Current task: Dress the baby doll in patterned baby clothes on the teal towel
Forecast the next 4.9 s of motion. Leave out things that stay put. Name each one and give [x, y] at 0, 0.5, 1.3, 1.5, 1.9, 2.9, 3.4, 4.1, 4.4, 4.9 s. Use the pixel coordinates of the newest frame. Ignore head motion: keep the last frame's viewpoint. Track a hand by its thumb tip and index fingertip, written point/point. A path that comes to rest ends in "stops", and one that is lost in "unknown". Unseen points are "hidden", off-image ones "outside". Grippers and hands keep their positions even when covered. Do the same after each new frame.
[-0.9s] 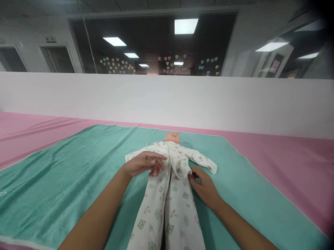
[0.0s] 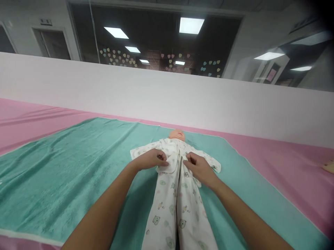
left hand: [170, 164]/[163, 165] [164, 144]/[164, 148] [175, 137]/[173, 139] [180, 141]/[176, 143] [178, 138]/[177, 139] [180, 139]/[179, 140] [182, 137]/[179, 141] [178, 140]/[179, 137] stops
right hand: [186, 162]/[191, 166] [177, 142]/[181, 144] [184, 140]/[182, 144] [184, 139]/[182, 144] [183, 139]/[182, 143] [183, 139]/[182, 139] [181, 141]/[179, 142] [182, 140]/[178, 144] [180, 141]/[182, 140] [181, 141]/[179, 139]

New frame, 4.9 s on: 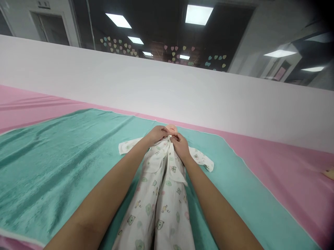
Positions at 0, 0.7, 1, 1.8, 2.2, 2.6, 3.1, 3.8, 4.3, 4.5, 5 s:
left hand: [170, 134]/[169, 135] [168, 146]/[170, 145] [168, 146]/[168, 147] [170, 142]/[169, 143] [170, 143]/[169, 143] [170, 143]/[170, 144] [171, 142]/[171, 144] [171, 144]/[170, 145] [171, 145]/[170, 146] [171, 145]/[172, 147] [169, 145]/[170, 140]
right hand: [172, 137]/[170, 134] [171, 151]/[171, 146] [172, 147]/[172, 146] [176, 146]/[177, 150] [173, 142]/[174, 146] [174, 142]/[173, 147] [174, 143]/[172, 149] [175, 145]/[173, 150] [173, 147]/[173, 145] stops

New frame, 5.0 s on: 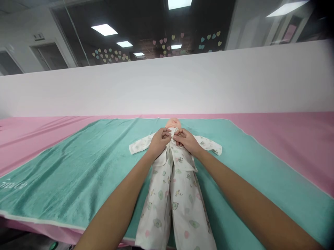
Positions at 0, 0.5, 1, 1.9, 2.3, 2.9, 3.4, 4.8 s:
left hand: [171, 137]/[172, 132] [172, 136]/[172, 136] [171, 149]/[170, 150] [173, 147]/[172, 149] [174, 147]/[171, 149] [174, 148]/[171, 149] [169, 149]/[171, 147] [169, 146]/[170, 147]
right hand: [175, 137]/[176, 136] [174, 137]/[177, 137] [171, 155]/[176, 151] [175, 147]/[176, 152] [175, 147]/[176, 151] [172, 153]/[177, 150] [173, 152]/[176, 149] [174, 150]/[175, 150]

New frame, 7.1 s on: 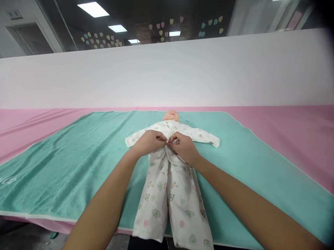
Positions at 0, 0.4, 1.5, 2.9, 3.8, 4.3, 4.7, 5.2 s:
left hand: [165, 143]/[167, 143] [164, 143]/[167, 141] [163, 130]/[167, 129] [171, 119]/[170, 121] [169, 119]/[170, 118] [167, 121]/[171, 121] [157, 126]/[161, 124] [131, 136]/[130, 137]
right hand: [170, 143]/[171, 144] [171, 144]/[171, 143] [179, 130]/[179, 129] [173, 119]/[172, 122] [172, 119]/[172, 122] [174, 122]/[171, 119] [185, 131]/[180, 126] [215, 136]/[218, 138]

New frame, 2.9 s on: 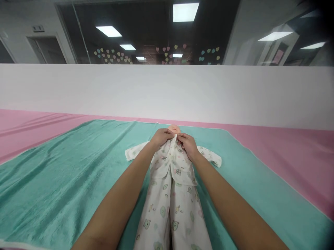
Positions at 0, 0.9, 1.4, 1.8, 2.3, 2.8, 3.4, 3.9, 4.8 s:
left hand: [175, 135]/[174, 137] [173, 135]/[174, 134] [171, 137]/[174, 136] [161, 141]/[164, 138] [133, 149]/[131, 150] [122, 149]/[123, 147] [159, 178]/[158, 174] [169, 189]/[172, 183] [164, 164]/[160, 157]
right hand: [177, 136]/[176, 138] [177, 136]/[176, 138] [178, 138]/[175, 135] [189, 148]/[184, 143] [218, 155]/[220, 157] [223, 156]/[223, 154] [195, 191]/[196, 194] [201, 195]/[196, 189] [201, 202]/[188, 187]

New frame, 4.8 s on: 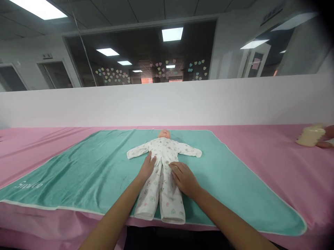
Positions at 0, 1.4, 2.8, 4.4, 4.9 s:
white patterned baby pants: [160, 187] [161, 189] [165, 194] stops
left hand: [155, 156]/[153, 152] [154, 221]/[155, 197] [167, 219]/[172, 203] outside outside
right hand: [175, 174]/[167, 166] [175, 217]/[166, 213] unknown

